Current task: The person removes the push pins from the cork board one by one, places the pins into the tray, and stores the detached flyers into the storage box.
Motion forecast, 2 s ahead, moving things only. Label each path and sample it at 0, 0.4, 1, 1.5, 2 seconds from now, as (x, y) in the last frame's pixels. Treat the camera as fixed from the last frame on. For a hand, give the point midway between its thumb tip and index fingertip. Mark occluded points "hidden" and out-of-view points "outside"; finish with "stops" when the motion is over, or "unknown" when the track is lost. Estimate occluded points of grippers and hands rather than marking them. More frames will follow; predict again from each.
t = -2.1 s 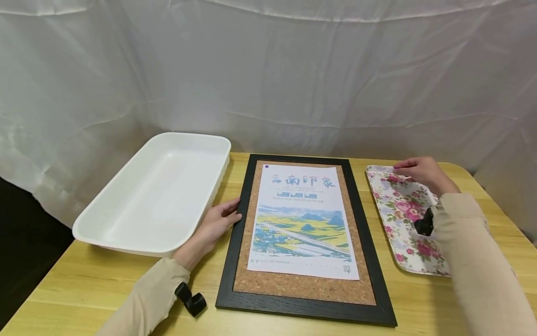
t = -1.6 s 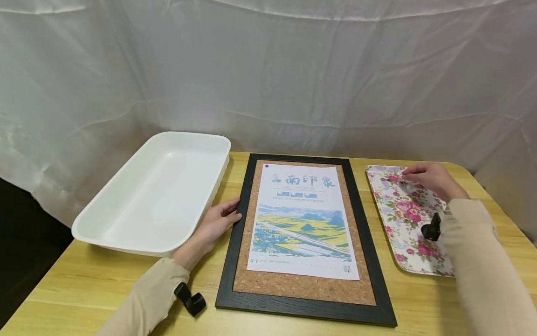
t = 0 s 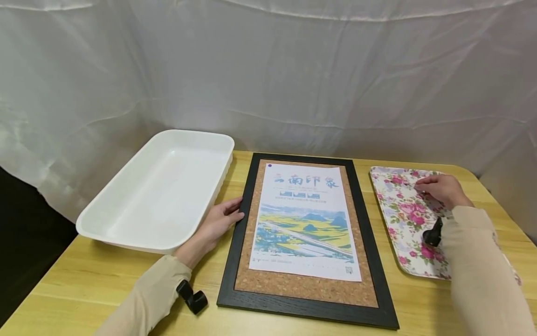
right hand: (416, 186) (420, 183) (412, 170) (382, 161) (345, 165)

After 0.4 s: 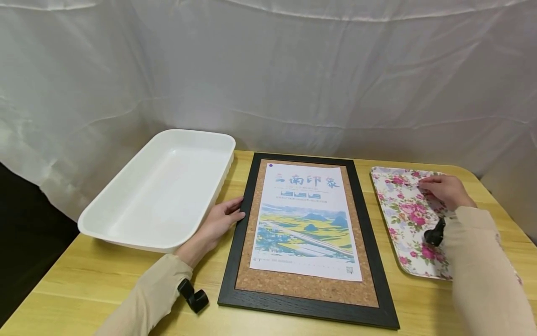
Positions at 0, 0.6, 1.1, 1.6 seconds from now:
right hand: (421, 183) (413, 171) (383, 162) (346, 165)

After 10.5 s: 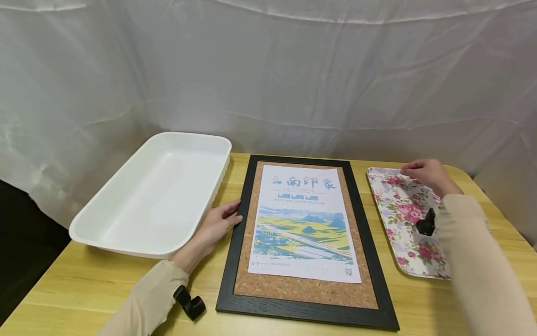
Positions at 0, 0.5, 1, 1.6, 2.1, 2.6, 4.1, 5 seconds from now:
purple push pin: (401, 173) (414, 179) (421, 186) (421, 190) hidden hidden hidden hidden
right hand: (401, 170) (416, 177) (423, 184) stops

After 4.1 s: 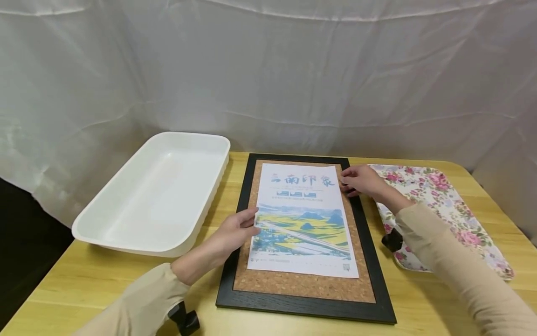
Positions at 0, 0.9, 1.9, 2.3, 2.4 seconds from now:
landscape flyer with blue Chinese lettering: (301, 216) (309, 218) (308, 204) (304, 198) (303, 197)
left hand: (260, 217) (269, 226) (261, 219) (256, 210) (256, 209)
right hand: (341, 177) (340, 180) (346, 167) (345, 162) (345, 161)

